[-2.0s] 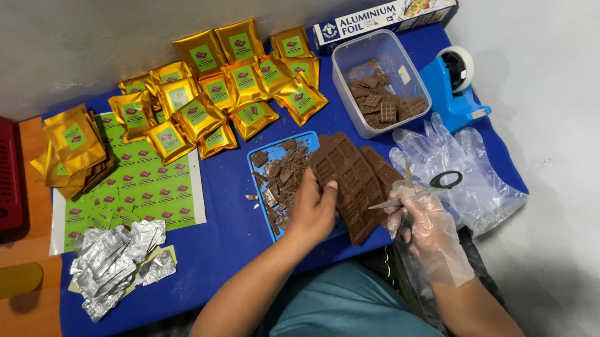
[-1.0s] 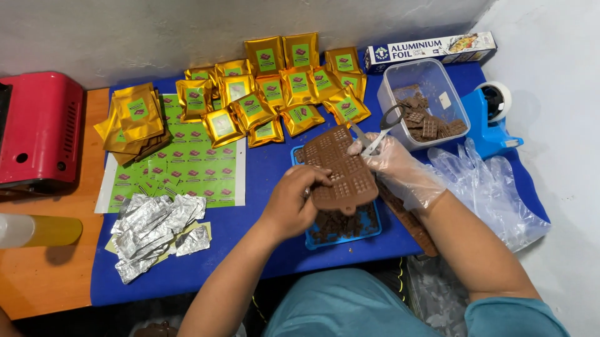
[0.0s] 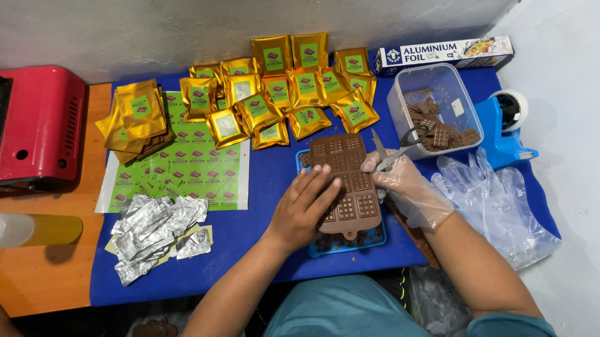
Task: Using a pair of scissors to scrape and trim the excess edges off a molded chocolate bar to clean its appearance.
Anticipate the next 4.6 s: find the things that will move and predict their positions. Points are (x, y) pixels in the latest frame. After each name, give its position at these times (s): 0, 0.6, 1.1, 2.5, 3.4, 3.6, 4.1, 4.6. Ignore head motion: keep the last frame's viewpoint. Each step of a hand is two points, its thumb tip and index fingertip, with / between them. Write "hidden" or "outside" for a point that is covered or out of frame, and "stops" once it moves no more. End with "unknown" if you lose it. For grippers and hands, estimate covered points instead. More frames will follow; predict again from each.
brown silicone chocolate mold: (345, 184) (356, 188) (356, 183) (347, 194) (347, 196) (347, 196) (347, 197) (342, 195)
black-handled scissors: (388, 158) (389, 158) (393, 147) (395, 187) (385, 191) (384, 190) (386, 184) (387, 194)
left hand: (333, 202)/(342, 183) (344, 200)/(350, 195) (338, 190)/(347, 182) (342, 183)/(351, 175) (339, 197)/(352, 179) (341, 197)/(354, 179) (339, 196)/(351, 176) (328, 182)/(339, 168)
right hand: (363, 178)/(363, 168) (362, 176)/(363, 166) (369, 170)/(368, 162) (375, 193)/(379, 192) (391, 188)/(394, 183) (393, 195)/(389, 188) (387, 188)/(394, 184) (386, 195)/(387, 190)

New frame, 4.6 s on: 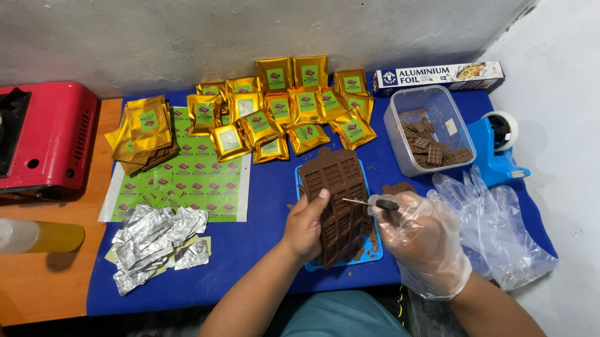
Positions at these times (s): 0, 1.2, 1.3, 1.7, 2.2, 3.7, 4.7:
black-handled scissors: (379, 204) (382, 195) (380, 199) (371, 201) (365, 204) (368, 179) (394, 194)
left hand: (324, 193)/(335, 180) (318, 186)/(345, 175) (319, 194)/(333, 181) (325, 197)/(347, 183) (328, 195)/(346, 175) (337, 196)/(346, 169) (321, 193)/(330, 177)
right hand: (378, 205)/(378, 201) (374, 194)/(391, 204) (369, 201)/(385, 208) (379, 199)/(369, 193) (371, 201)/(369, 197) (360, 181)/(373, 186) (391, 208)/(383, 209)

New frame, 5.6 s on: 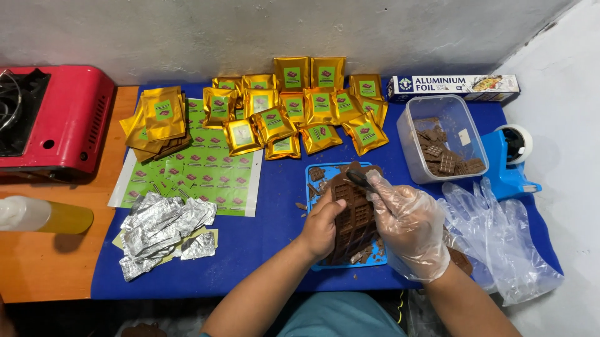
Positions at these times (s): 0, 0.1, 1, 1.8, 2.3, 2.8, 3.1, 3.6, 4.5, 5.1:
black-handled scissors: (369, 188) (363, 187) (361, 187) (360, 191) (370, 187) (373, 186) (368, 191) (364, 190) (364, 194) (363, 198)
left hand: (342, 205)/(349, 180) (343, 204)/(352, 178) (351, 203)/(357, 168) (352, 200)/(362, 169) (346, 202)/(356, 174) (345, 200)/(352, 172) (343, 194)/(357, 173) (339, 193)/(353, 169) (341, 197)/(348, 163) (339, 192)/(345, 165)
right hand: (376, 195)/(371, 182) (371, 195)/(366, 185) (369, 190)/(365, 181) (363, 194)/(366, 185) (371, 193)/(372, 178) (378, 192)/(377, 177) (378, 194)/(378, 188) (370, 192)/(376, 184) (366, 201)/(372, 197) (369, 200)/(368, 198)

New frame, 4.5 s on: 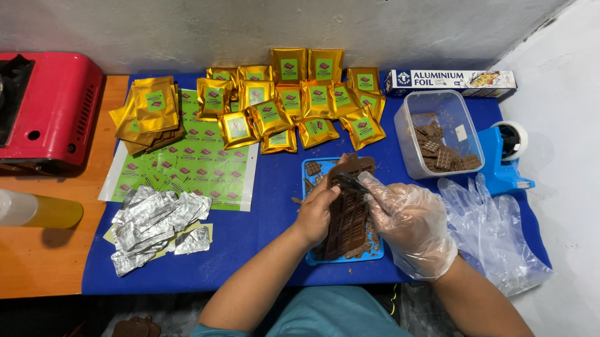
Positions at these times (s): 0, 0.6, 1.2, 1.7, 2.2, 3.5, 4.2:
black-handled scissors: (362, 189) (361, 194) (361, 195) (362, 195) (369, 185) (377, 183) (383, 178)
left hand: (338, 192)/(345, 158) (336, 187)/(343, 159) (333, 185)/(344, 160) (332, 184)/(344, 162) (332, 187)/(345, 168) (330, 183)/(348, 171) (330, 183)/(350, 171)
right hand: (363, 196)/(369, 193) (367, 195)/(365, 193) (362, 195)/(369, 197) (365, 200)/(367, 197) (374, 192)/(374, 185) (376, 186)/(379, 180) (383, 180)/(383, 173)

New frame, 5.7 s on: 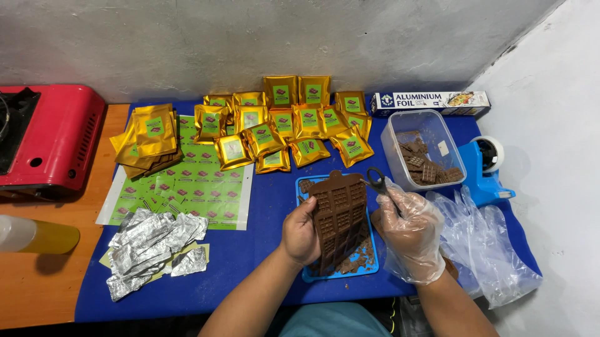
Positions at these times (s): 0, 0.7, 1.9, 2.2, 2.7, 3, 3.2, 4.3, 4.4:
black-handled scissors: (384, 191) (386, 191) (366, 196) (364, 194) (353, 198) (353, 196) (345, 201) (373, 195) (372, 193)
left hand: (320, 199)/(344, 187) (321, 201)/(345, 187) (324, 200)/(343, 188) (328, 204)/(342, 187) (330, 206)/(338, 184) (330, 209)/(339, 186) (329, 209)/(340, 186) (325, 201)/(349, 173) (316, 201)/(337, 185)
right hand: (381, 194)/(387, 188) (380, 195)/(386, 189) (365, 200)/(367, 194) (364, 198)/(364, 191) (354, 203)/(358, 195) (353, 204)/(356, 196) (345, 206)/(352, 200) (373, 196)/(372, 191) (371, 196)/(370, 191)

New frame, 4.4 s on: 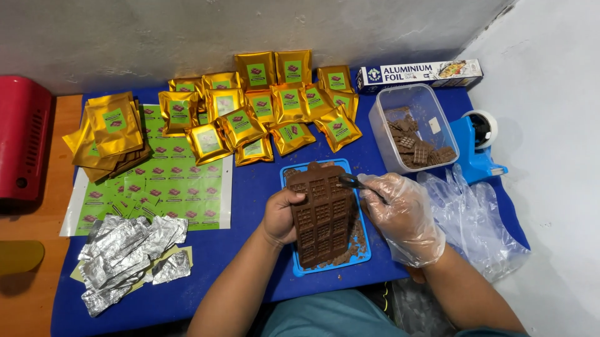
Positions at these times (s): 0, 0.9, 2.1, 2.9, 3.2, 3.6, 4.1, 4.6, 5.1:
black-handled scissors: (362, 185) (350, 193) (357, 191) (346, 204) (334, 205) (314, 205) (318, 201) (321, 200) (330, 198)
left hand: (302, 198)/(323, 177) (296, 190)/(320, 177) (298, 196)/(320, 185) (292, 180)/(319, 178) (291, 176)/(313, 175) (291, 179)/(302, 175) (290, 175)/(312, 175) (293, 175)/(313, 176) (302, 178)/(308, 173)
right hand: (361, 188)/(360, 183) (359, 190)/(359, 194) (361, 191)/(360, 189) (345, 208)/(348, 203) (337, 208)/(339, 203) (320, 200)/(320, 201) (321, 196)/(322, 198) (326, 196)/(326, 199) (334, 185)/(342, 194)

